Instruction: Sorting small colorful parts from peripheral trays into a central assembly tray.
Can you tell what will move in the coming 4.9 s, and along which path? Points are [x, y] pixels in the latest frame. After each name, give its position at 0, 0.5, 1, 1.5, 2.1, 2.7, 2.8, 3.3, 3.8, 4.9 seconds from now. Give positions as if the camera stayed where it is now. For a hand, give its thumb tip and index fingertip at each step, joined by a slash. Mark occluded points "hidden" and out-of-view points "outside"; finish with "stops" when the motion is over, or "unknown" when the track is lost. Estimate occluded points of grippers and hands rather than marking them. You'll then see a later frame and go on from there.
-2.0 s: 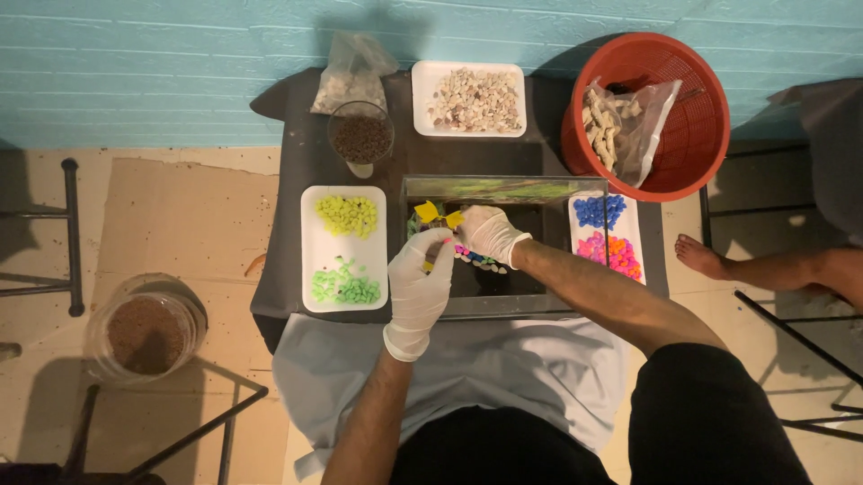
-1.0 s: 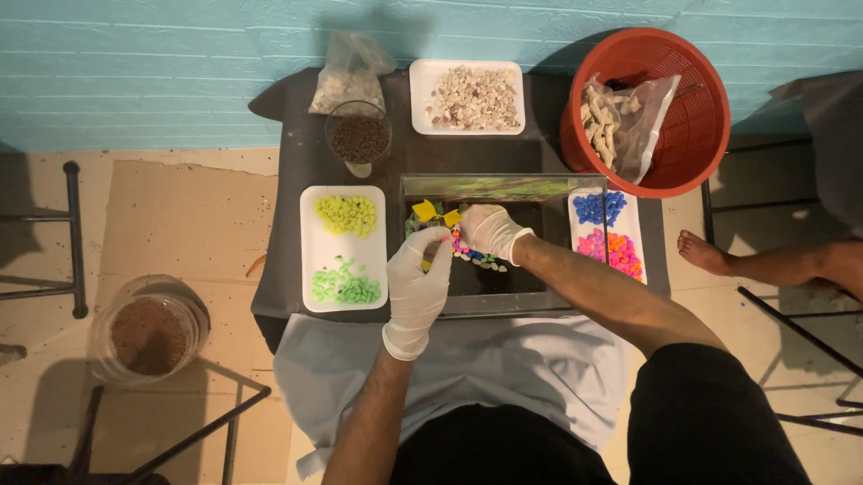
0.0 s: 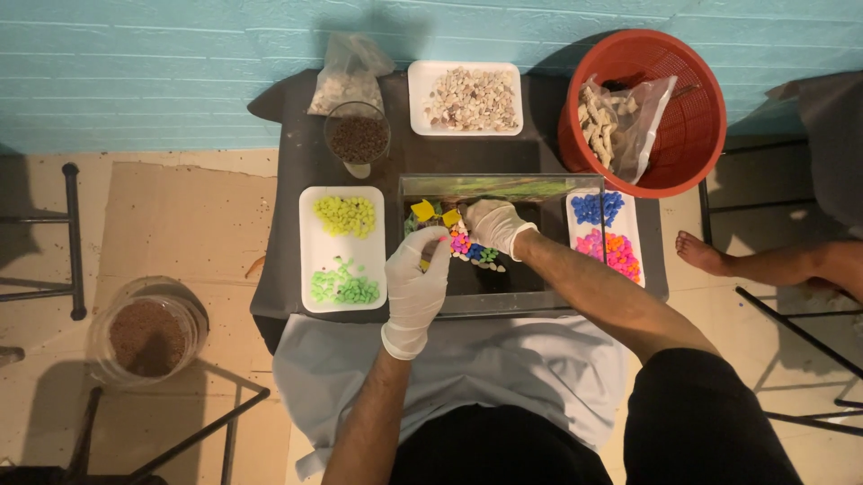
small pink pebble: [444, 240] [445, 240] [450, 240] [467, 243] [471, 248] [467, 246] [468, 247] [465, 248] [463, 247] [451, 239]
small magenta pebble: hidden hidden hidden hidden hidden hidden hidden [605, 273] [622, 274] [501, 244]
left hand: [445, 237]/[447, 232] [447, 239]/[447, 233] [452, 242]/[454, 235] [466, 245]/[471, 236] [467, 249]/[474, 239] [465, 247]/[469, 240] [465, 247]/[470, 240] [465, 246]/[467, 238] [461, 247]/[466, 240] [452, 239]/[454, 233]
right hand: [472, 234]/[477, 228] [479, 232]/[484, 226] [521, 240]/[518, 231] [645, 265]/[647, 259] [626, 277]/[625, 267] [602, 279]/[607, 272] [602, 278]/[608, 270] [600, 274]/[604, 268] [619, 273]/[621, 273] [507, 243]/[503, 240]

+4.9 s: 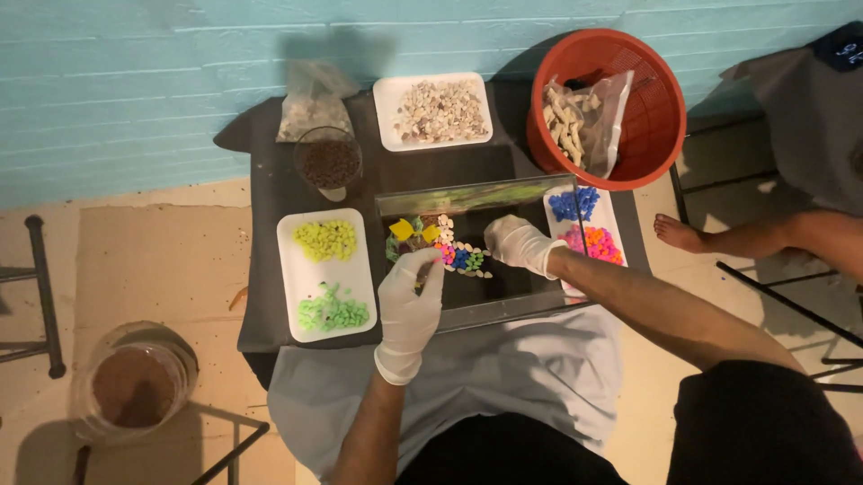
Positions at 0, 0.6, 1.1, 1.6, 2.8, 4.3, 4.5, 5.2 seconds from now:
small magenta pebble: [488, 252] hidden hidden hidden [482, 263] stops
right hand: [493, 251]/[490, 248] [491, 261]/[492, 264] [493, 263]/[496, 262] [502, 260]/[498, 260] [492, 253]/[480, 259] [595, 252]/[591, 245] [586, 253]/[585, 249] [577, 257]/[577, 252]

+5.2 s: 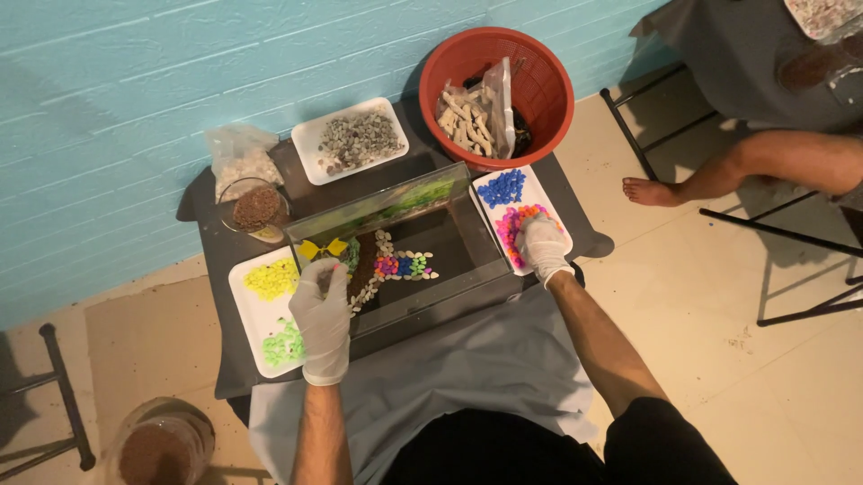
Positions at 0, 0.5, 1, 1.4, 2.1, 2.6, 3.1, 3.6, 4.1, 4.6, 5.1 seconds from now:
small magenta pebble: hidden [531, 223] [507, 197] [423, 232] [432, 260] stops
right hand: [520, 237]/[521, 232] [531, 227]/[535, 222] [511, 201]/[510, 196] [428, 233]/[424, 227] [439, 250]/[442, 253] [437, 255]/[441, 258] [446, 259]/[450, 260] [444, 262]/[446, 265] [444, 262]/[447, 262] [447, 242]/[457, 241] [535, 195]/[536, 188]

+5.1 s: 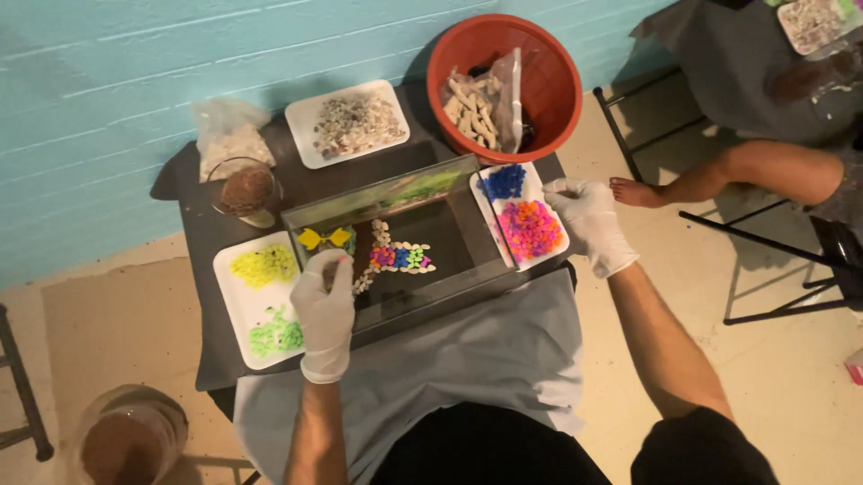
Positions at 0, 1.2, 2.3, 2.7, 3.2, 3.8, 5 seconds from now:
small magenta pebble: hidden [540, 246] [439, 249] [432, 255] stops
right hand: [543, 196]/[544, 189] [539, 245]/[541, 241] [448, 249]/[449, 251] [433, 257]/[439, 261] [447, 255]/[452, 257] [437, 263]/[437, 258] [444, 250]/[442, 251]

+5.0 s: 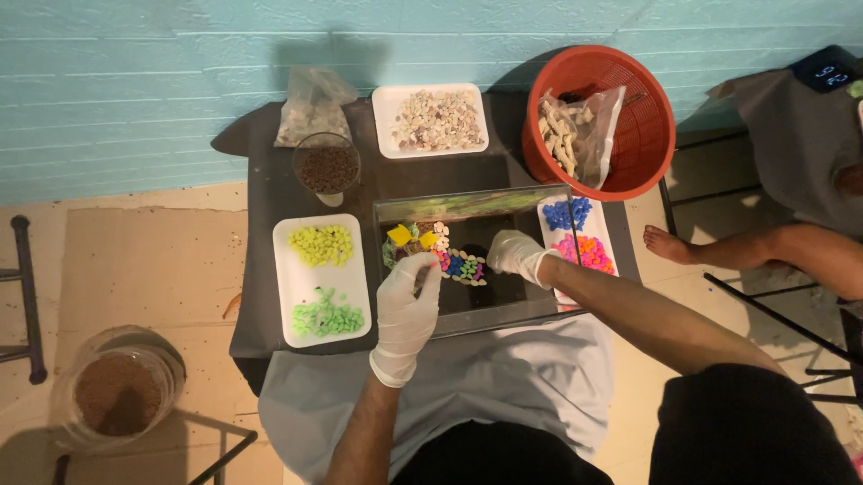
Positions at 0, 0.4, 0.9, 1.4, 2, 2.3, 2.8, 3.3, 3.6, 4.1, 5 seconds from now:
left hand: [436, 262]/[437, 257] [438, 264]/[440, 257] [445, 266]/[447, 260] stops
right hand: [499, 266]/[497, 266] [528, 257]/[519, 250] [621, 250]/[620, 241] [576, 258]/[572, 245] [577, 255]/[574, 248] [612, 254]/[607, 246] [590, 257]/[590, 247] [587, 258]/[585, 251] [584, 256]/[583, 252] [590, 252]/[585, 247] [585, 295]/[585, 285]

